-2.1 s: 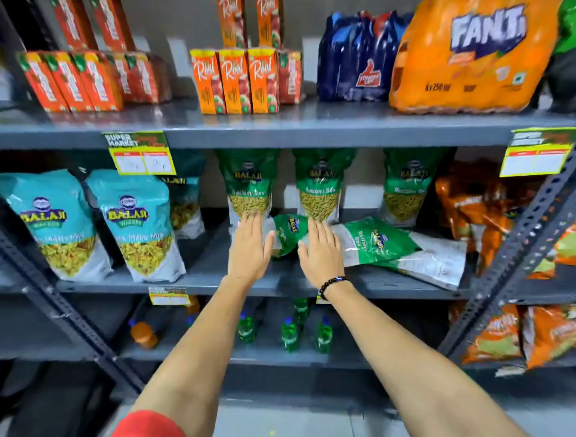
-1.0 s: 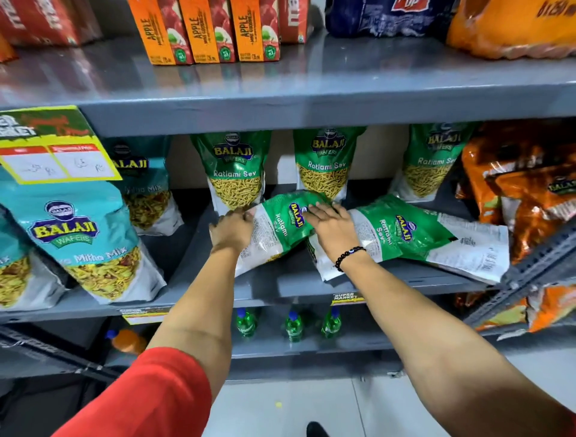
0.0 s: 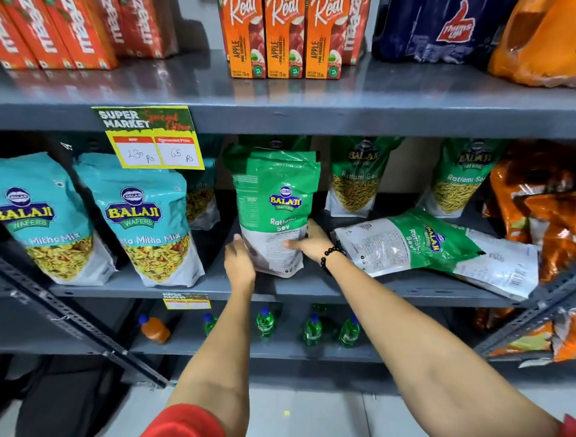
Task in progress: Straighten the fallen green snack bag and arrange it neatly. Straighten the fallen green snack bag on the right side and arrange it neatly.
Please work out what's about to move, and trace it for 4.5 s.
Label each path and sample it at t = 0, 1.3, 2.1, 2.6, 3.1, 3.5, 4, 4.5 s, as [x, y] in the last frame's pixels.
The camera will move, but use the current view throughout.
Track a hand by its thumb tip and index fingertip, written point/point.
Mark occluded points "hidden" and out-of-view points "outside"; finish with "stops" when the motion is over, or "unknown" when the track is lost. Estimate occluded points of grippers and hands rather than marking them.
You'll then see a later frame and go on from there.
green Balaji Ratlami Sev bag: [275, 212] [275, 207] [263, 227] [262, 229] [257, 231] stops
green Balaji Ratlami Sev bag: [407, 243] [407, 243] [407, 243] [407, 243] [401, 243] [394, 242] [382, 233] [361, 212]
left hand: [236, 236]/[240, 241] [270, 242]/[254, 218] [257, 267]/[240, 247] [265, 269]/[231, 251] [305, 253]/[261, 226] [377, 234]/[373, 216] [354, 223]/[344, 228] [321, 210]/[322, 218]
right hand: [277, 247]/[292, 229] [303, 241]/[307, 229] [270, 266]/[279, 251] [273, 278]/[289, 255] [354, 252]/[363, 240] [407, 252]/[414, 263] [405, 229]/[407, 240] [394, 224]/[400, 217]

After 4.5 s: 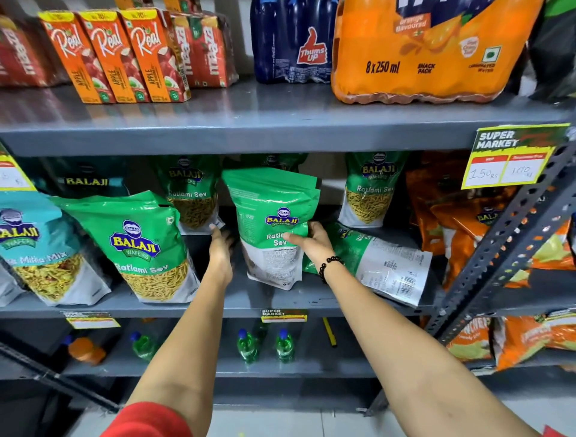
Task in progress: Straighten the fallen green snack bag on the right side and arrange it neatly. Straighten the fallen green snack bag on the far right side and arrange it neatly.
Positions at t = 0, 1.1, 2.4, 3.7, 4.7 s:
green Balaji Ratlami Sev bag: [272, 225] [269, 219] [264, 240] stops
green Balaji Ratlami Sev bag: [378, 264] [378, 264] [378, 264] [371, 261] [374, 216]
left hand: [213, 225]/[228, 232] [254, 258]/[243, 232] [264, 276]/[233, 263] [347, 259]/[332, 262] [331, 199]/[323, 206]
right hand: [282, 236]/[300, 229] [295, 252]/[302, 244] [279, 277]/[287, 260] [386, 240]/[388, 232] [393, 236]/[389, 229]

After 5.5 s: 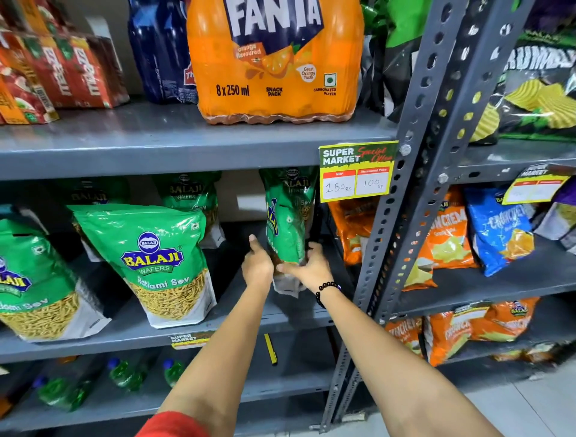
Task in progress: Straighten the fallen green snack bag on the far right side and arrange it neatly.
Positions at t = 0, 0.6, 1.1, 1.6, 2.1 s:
green Balaji Ratlami Sev bag: [286, 239] [293, 229] [293, 237] [301, 256] [301, 257]
left hand: [250, 236]/[261, 255] [284, 252]/[272, 236] [291, 255]/[276, 243] [299, 273]/[279, 263] [292, 273]/[258, 257]
right hand: [276, 268]/[305, 246] [313, 251]/[319, 247] [295, 257]/[311, 249] [302, 277]/[318, 270] [305, 285]/[328, 270]

